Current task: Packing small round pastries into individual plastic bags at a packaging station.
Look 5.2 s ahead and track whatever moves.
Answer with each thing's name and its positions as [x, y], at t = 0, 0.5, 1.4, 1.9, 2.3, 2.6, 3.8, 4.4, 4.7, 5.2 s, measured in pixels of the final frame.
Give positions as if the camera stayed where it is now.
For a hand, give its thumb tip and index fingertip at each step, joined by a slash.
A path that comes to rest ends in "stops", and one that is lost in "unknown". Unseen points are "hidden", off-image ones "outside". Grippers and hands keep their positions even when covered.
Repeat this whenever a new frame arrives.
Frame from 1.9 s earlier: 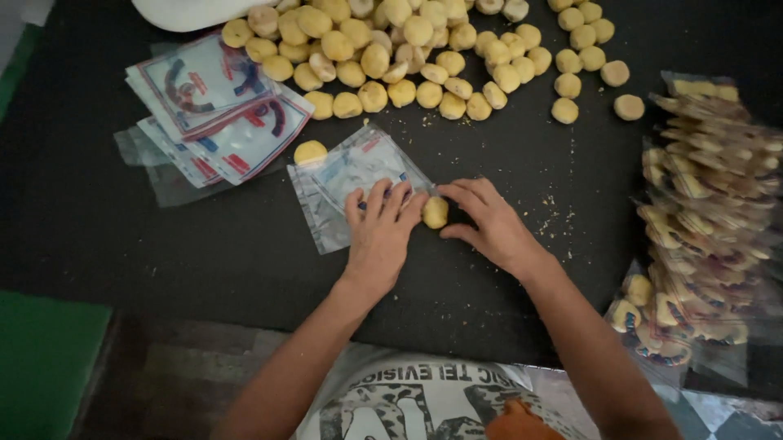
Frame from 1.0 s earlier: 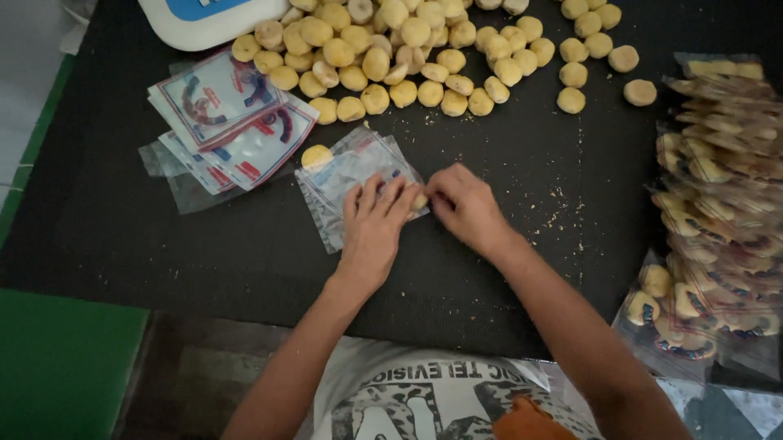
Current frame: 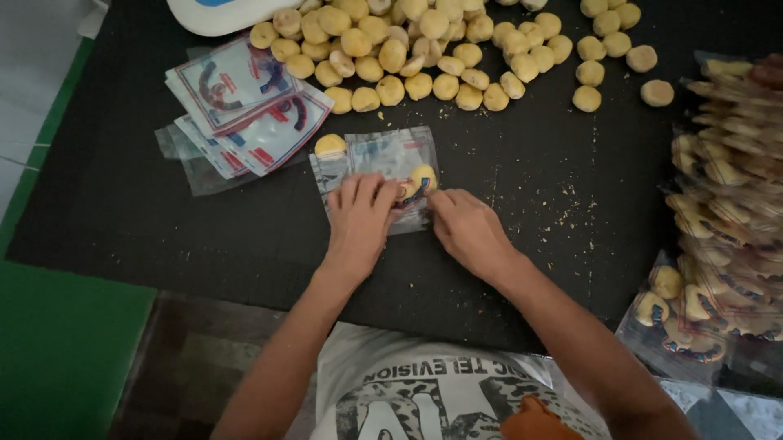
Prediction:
clear printed plastic bag: [391, 178] [391, 173] [390, 171] [382, 170] [383, 169] [378, 169] [378, 161] [374, 163] [366, 160] [366, 157]
round yellow pastry: [423, 180] [375, 116] stops
round yellow pastry: [405, 191] [391, 148] [360, 136] stops
round yellow pastry: hidden [360, 144] [331, 145] stops
round yellow pastry: [475, 78] [475, 78] [475, 78] [471, 80] [428, 171] [416, 180] hidden hidden hidden hidden
round yellow pastry: hidden hidden hidden hidden [458, 178] [445, 194] hidden [395, 177] [391, 173] hidden
round yellow pastry: hidden hidden hidden hidden [494, 129] [494, 129] [483, 164] [414, 182] [411, 176] [408, 166]
left hand: [403, 208]/[394, 188] [376, 193]/[386, 169] [388, 203]/[402, 172] [393, 184]/[394, 160] [400, 177]/[398, 158] [390, 174]/[388, 153] [410, 182]/[408, 152] [396, 189]/[397, 156] [390, 187]/[394, 153] [410, 171]/[406, 143]
right hand: [435, 217]/[434, 208] [432, 211]/[422, 164] [445, 181]/[443, 123] [459, 100]/[468, 67] [452, 185]/[454, 165] [443, 199]/[439, 176] [481, 176]/[490, 152] [408, 205]/[428, 179] [413, 194]/[427, 178] [414, 168]/[418, 169]

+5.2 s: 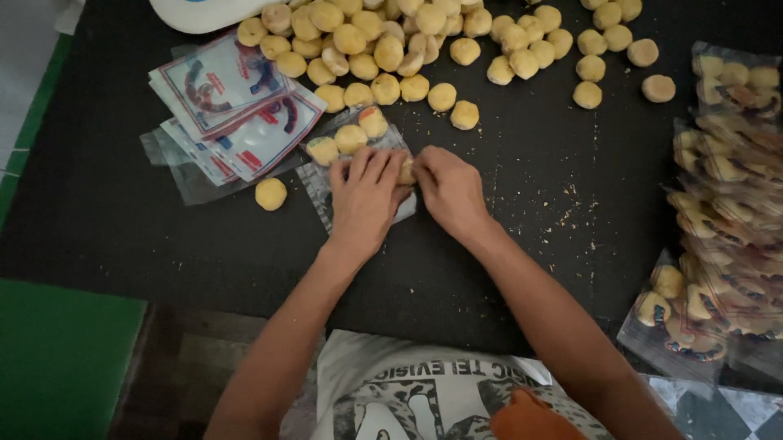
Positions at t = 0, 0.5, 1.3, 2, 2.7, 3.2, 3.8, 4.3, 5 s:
clear printed plastic bag: [363, 163] [388, 164] [396, 158] [397, 153] [387, 155] [405, 155] [421, 151] [485, 134] [732, 116]
clear printed plastic bag: hidden [339, 191] [339, 191] [339, 191] [339, 191] [339, 191] [339, 191] [388, 178] [436, 193]
round yellow pastry: [372, 122] [419, 136] [428, 135] [433, 135] [412, 122] [429, 122] [448, 118] hidden hidden
round yellow pastry: [350, 139] [389, 138] [404, 133] [410, 132] [394, 123] [405, 123] [419, 119] hidden hidden
round yellow pastry: [322, 150] [364, 135] [367, 127] [374, 120] [348, 129] [371, 129] [392, 124] hidden hidden
round yellow pastry: hidden hidden [399, 161] [399, 155] [400, 149] [410, 147] [421, 144] hidden hidden
round yellow pastry: [407, 171] [416, 168] [419, 163] [421, 156] [423, 150] [443, 150] [449, 142] hidden hidden
left hand: [410, 177]/[405, 148] [401, 208]/[390, 166] [390, 184]/[381, 146] [364, 187]/[356, 161] [384, 186]/[390, 165] [423, 161]/[436, 143] [413, 168]/[410, 163] [401, 205]/[393, 181] [408, 206]/[404, 209]
right hand: [413, 172]/[417, 173] [417, 213]/[421, 188] [423, 184]/[424, 164] [380, 190]/[368, 150] [430, 186]/[436, 164] [451, 180]/[440, 170] [449, 187]/[454, 173] [542, 139]/[518, 126] [496, 319]/[477, 306]

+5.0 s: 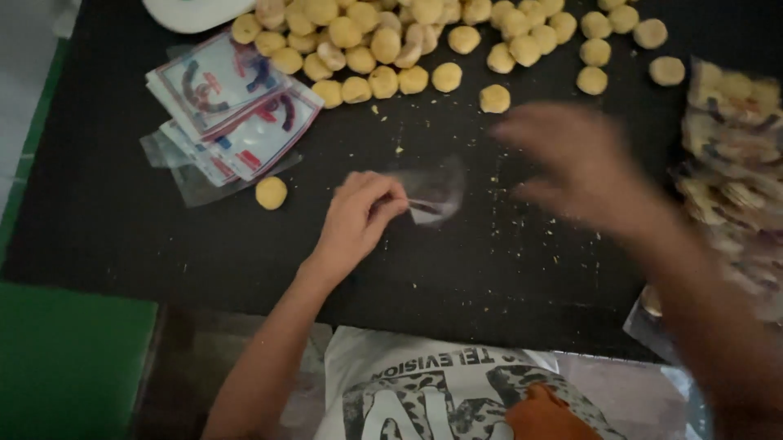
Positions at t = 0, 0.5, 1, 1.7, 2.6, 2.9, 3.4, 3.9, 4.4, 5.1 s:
clear printed plastic bag: [426, 196] [450, 212] [450, 193] [394, 122] [368, 177] [377, 173] [379, 168] [375, 167] [375, 170] [357, 158]
round yellow pastry: hidden hidden hidden hidden [446, 201] [420, 193] hidden hidden hidden [338, 177]
round yellow pastry: hidden hidden hidden hidden [504, 143] [504, 143] [463, 192] hidden hidden [370, 166]
round yellow pastry: hidden hidden hidden hidden [549, 153] [549, 153] [549, 153] [545, 149] [433, 213] [402, 163]
left hand: [405, 203]/[401, 206] [405, 208]/[406, 191] [443, 200]/[433, 189] [368, 155]/[386, 127] [398, 196]/[387, 174] [420, 201]/[410, 166] [409, 200]/[408, 173] [425, 196]/[418, 166] [417, 186]/[418, 169] [398, 185]/[399, 158]
right hand: [499, 313]/[479, 301] [477, 171]/[486, 195] [450, 157]/[453, 192] [535, 5]/outside [454, 188]/[457, 172] [436, 206]/[432, 197] [465, 202]/[477, 178] [543, 178]/[531, 135] [428, 230]/[448, 203] [408, 183]/[412, 179]

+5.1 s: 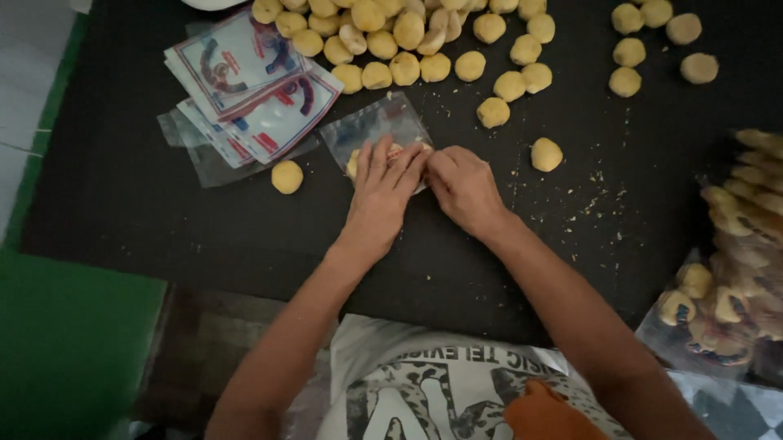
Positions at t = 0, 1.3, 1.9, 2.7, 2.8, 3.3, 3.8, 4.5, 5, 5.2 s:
clear printed plastic bag: [378, 144] [399, 150] [415, 150] [412, 144] [411, 140] [409, 139] [391, 145] [369, 151] [377, 149] [380, 148]
round yellow pastry: [356, 164] [353, 132] [365, 148] [365, 148] [365, 148] [365, 148] [365, 148] [365, 148] [351, 134] [350, 129]
round yellow pastry: [391, 153] [385, 126] [385, 126] [385, 126] [385, 126] [385, 126] [385, 126] [385, 126] [376, 124] [378, 118]
round yellow pastry: [422, 152] [409, 114] stops
round yellow pastry: [546, 154] [546, 154] [546, 154] [452, 187] [442, 170] hidden hidden hidden [381, 161] [379, 149]
round yellow pastry: [493, 112] [493, 112] [506, 162] hidden hidden hidden hidden hidden [357, 176] [353, 155]
round yellow pastry: [536, 78] [536, 78] [536, 78] [536, 78] [536, 78] [551, 102] [456, 191] [421, 162] [411, 153] [411, 148]
round yellow pastry: [509, 86] [509, 86] [509, 86] [509, 86] [509, 86] [525, 96] [531, 102] stops
left hand: [419, 174]/[421, 146] [366, 180]/[373, 150] [436, 174]/[438, 152] [428, 174]/[432, 146] [428, 174]/[429, 149] [448, 175]/[451, 159] [433, 168]/[441, 163] [410, 180]/[420, 152] [368, 191]/[361, 164] [352, 180]/[362, 170]
right hand: [426, 174]/[430, 170] [433, 181]/[425, 136] [500, 185]/[505, 155] [447, 211]/[465, 185] [446, 189]/[459, 170] [536, 115]/[549, 92] [452, 213]/[462, 177] [428, 187]/[424, 150] [422, 176]/[420, 171] [422, 175]/[418, 169]

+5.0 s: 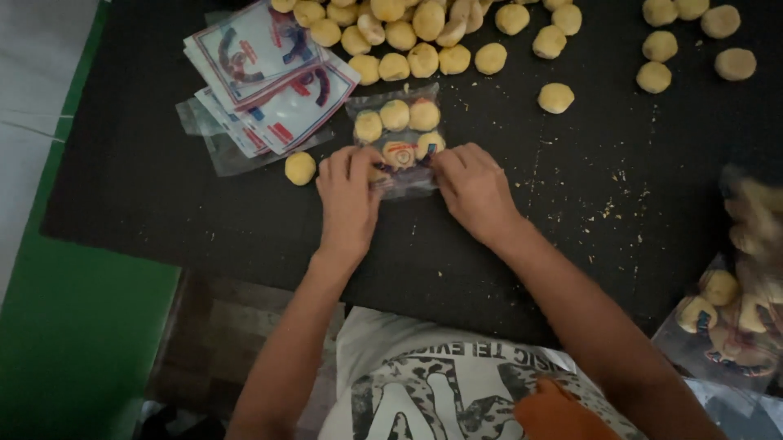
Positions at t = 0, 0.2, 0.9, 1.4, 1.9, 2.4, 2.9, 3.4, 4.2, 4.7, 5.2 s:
clear printed plastic bag: [396, 142] [398, 141] [426, 152] outside outside outside stops
clear printed plastic bag: [253, 49] [253, 49] [253, 49] [249, 49] [253, 47] [461, 186] [494, 206] [536, 226] [525, 301] [535, 219] [535, 178]
round yellow pastry: [373, 169] [371, 148] hidden hidden hidden hidden hidden hidden hidden hidden hidden
left hand: [384, 184]/[378, 157] [369, 173]/[379, 163] [344, 103]/[338, 103] [319, 90]/[306, 91] [279, 79]/[286, 76] [423, 166]/[424, 157] [491, 187]/[485, 182] [531, 172]/[486, 207] [515, 232]/[506, 244] [526, 204]/[497, 220] [506, 217]/[507, 216]
right hand: [440, 171]/[438, 166] [440, 170]/[436, 163] [446, 163]/[439, 161] outside [697, 120]/[691, 109] [491, 153]/[480, 156] [499, 180]/[494, 173] [559, 188]/[555, 191] [509, 243]/[518, 231] [546, 215]/[545, 216] [502, 236]/[518, 194]

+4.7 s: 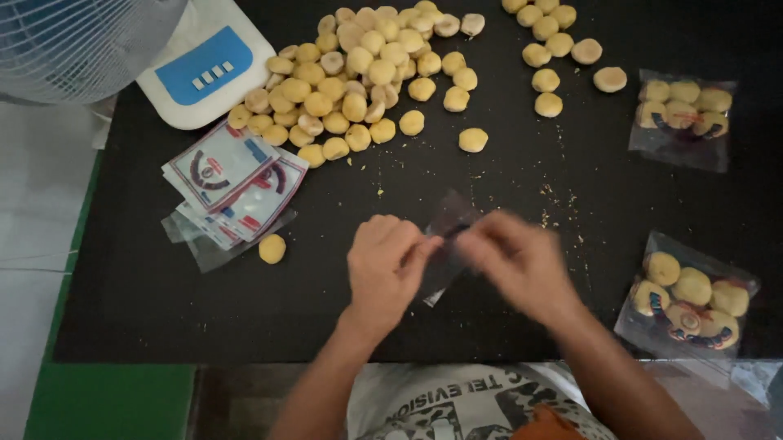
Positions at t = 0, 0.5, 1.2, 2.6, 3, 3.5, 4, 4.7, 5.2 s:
clear printed plastic bag: [447, 248] [441, 217] [391, 198] [350, 224] [373, 204] [348, 171] [343, 183] [337, 219] [351, 210]
round yellow pastry: [472, 139] [472, 139] [472, 139] [472, 139] [472, 139] [472, 139] [472, 139] [454, 169] [413, 231]
left hand: [438, 237]/[421, 256] [433, 251]/[433, 250] [356, 221]/[357, 236] [362, 274]/[357, 232] [387, 231]/[381, 204] [376, 216]/[376, 189] [374, 223]/[372, 194] [374, 247]/[371, 222] [391, 236]/[382, 213]
right hand: [460, 242]/[465, 242] [432, 268]/[437, 230] [407, 225]/[396, 197] [361, 253]/[373, 260] [469, 148]/[475, 122] [512, 3]/outside [464, 91]/[473, 71] [460, 173]/[448, 149] [409, 247]/[411, 218]

